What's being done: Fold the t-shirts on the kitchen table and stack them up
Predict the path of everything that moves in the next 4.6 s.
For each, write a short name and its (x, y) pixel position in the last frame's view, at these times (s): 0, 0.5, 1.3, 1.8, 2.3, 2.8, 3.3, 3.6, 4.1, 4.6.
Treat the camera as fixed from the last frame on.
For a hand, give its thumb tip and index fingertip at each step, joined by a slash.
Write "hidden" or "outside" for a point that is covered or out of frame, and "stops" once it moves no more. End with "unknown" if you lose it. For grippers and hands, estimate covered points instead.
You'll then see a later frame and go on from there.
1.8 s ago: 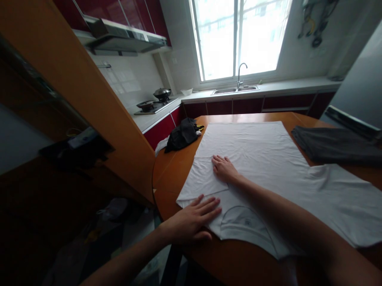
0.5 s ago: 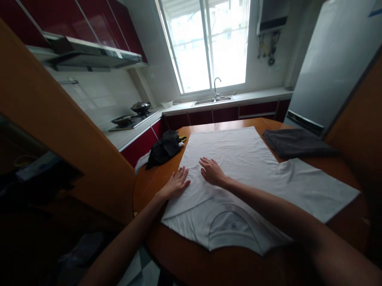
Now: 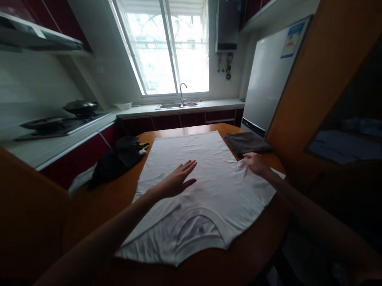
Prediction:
white t-shirt: (194, 175) (190, 170) (188, 172) (189, 169) stops
left hand: (195, 181)/(197, 164) (230, 190)/(234, 177) (230, 180)/(235, 173) (222, 172)/(223, 164) (221, 179)/(226, 166) (220, 187)/(225, 173) (211, 168)/(213, 164) (210, 166)/(213, 164) (222, 180)/(227, 171) (222, 181)/(227, 172)
right hand: (245, 160)/(242, 157) (276, 173)/(275, 172) (265, 162)/(265, 162) (229, 160)/(229, 163) (234, 158)/(232, 159) (233, 162)/(232, 161) (243, 154)/(237, 153) (237, 157)/(235, 158) (234, 160)/(233, 159) (226, 165)/(227, 158)

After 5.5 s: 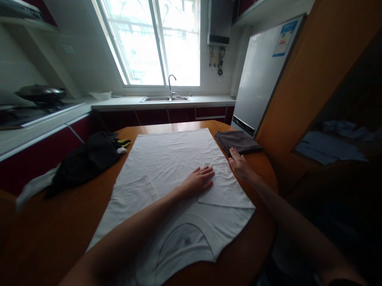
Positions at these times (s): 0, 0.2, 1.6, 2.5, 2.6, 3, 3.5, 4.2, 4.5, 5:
left hand: (212, 184)/(217, 174) (212, 184)/(217, 175) (210, 178)/(211, 168) (197, 158)/(198, 155) (187, 149)/(193, 148) (192, 181)/(194, 180) (209, 226)/(213, 200) stops
right hand: (230, 159)/(229, 150) (222, 167)/(221, 158) (245, 169)/(241, 155) (217, 167)/(218, 158) (221, 164)/(220, 156) (213, 159)/(211, 158) (208, 169)/(207, 160) (224, 173)/(225, 162) (224, 172)/(225, 161) (226, 169)/(227, 157)

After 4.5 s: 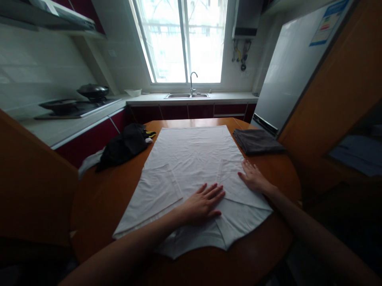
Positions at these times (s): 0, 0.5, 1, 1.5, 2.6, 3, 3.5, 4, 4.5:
left hand: (222, 215)/(227, 193) (222, 215)/(227, 194) (222, 216)/(226, 194) (215, 201)/(219, 182) (176, 237)/(184, 210) (158, 262)/(166, 254) (154, 251)/(167, 247) (119, 241)/(136, 235) (120, 238)/(130, 234)
right hand: (239, 169)/(241, 158) (242, 165)/(245, 154) (238, 170)/(241, 162) (240, 169)/(240, 159) (229, 230)/(220, 208) (237, 242)/(233, 234) (244, 237)/(239, 239) (265, 221)/(256, 220) (267, 214)/(261, 212)

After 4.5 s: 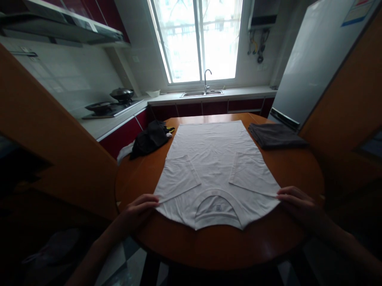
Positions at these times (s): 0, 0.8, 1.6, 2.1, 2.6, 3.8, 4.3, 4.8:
white t-shirt: (212, 161) (212, 169) (213, 157) (213, 152) (213, 151) (211, 149) (212, 150) (211, 159)
left hand: (153, 207)/(159, 206) (138, 222)/(148, 223) (163, 155)/(163, 155) (166, 149)/(165, 149) (172, 147)/(170, 147) (198, 164)/(201, 155) (158, 184)/(164, 178) (149, 195)/(158, 190)
right hand: (283, 201)/(277, 200) (297, 211)/(290, 211) (262, 148)/(262, 150) (256, 142)/(257, 144) (250, 141)/(252, 142) (231, 160)/(229, 153) (266, 172)/(259, 171) (276, 182)/(271, 184)

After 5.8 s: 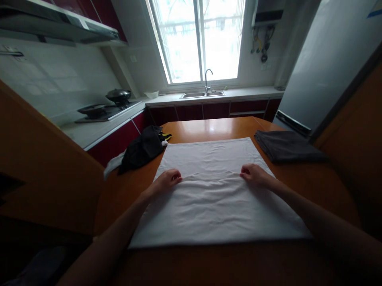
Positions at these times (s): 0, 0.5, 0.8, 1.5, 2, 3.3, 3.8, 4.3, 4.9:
left hand: (183, 179)/(180, 181) (190, 182)/(194, 175) (201, 195)/(203, 178) (202, 193)/(203, 177) (158, 179)/(157, 182) (166, 186)/(163, 186) (163, 186)/(160, 187) (181, 196)/(184, 182) (180, 216)/(186, 197)
right hand: (242, 174)/(242, 176) (237, 175)/(235, 171) (229, 189)/(227, 173) (250, 184)/(249, 170) (274, 174)/(272, 175) (259, 174)/(259, 176) (254, 175)/(255, 176) (263, 187)/(258, 175) (263, 205)/(254, 189)

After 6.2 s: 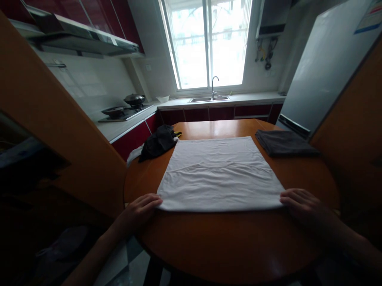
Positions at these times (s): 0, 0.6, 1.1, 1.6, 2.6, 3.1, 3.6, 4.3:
white t-shirt: (218, 172) (218, 187) (224, 189) (222, 179) (221, 178) (217, 154) (216, 148) (213, 171)
left hand: (154, 205)/(163, 204) (138, 211)/(146, 209) (137, 181)/(141, 177) (178, 158)/(177, 159) (181, 157)/(177, 158) (171, 138)/(170, 139) (151, 133)/(150, 132) (177, 153)/(175, 154)
right hand: (290, 205)/(281, 204) (317, 211)/(313, 213) (316, 177)/(310, 182) (263, 156)/(262, 157) (255, 155)/(259, 156) (262, 134)/(265, 136) (282, 125)/(281, 126) (248, 150)/(249, 150)

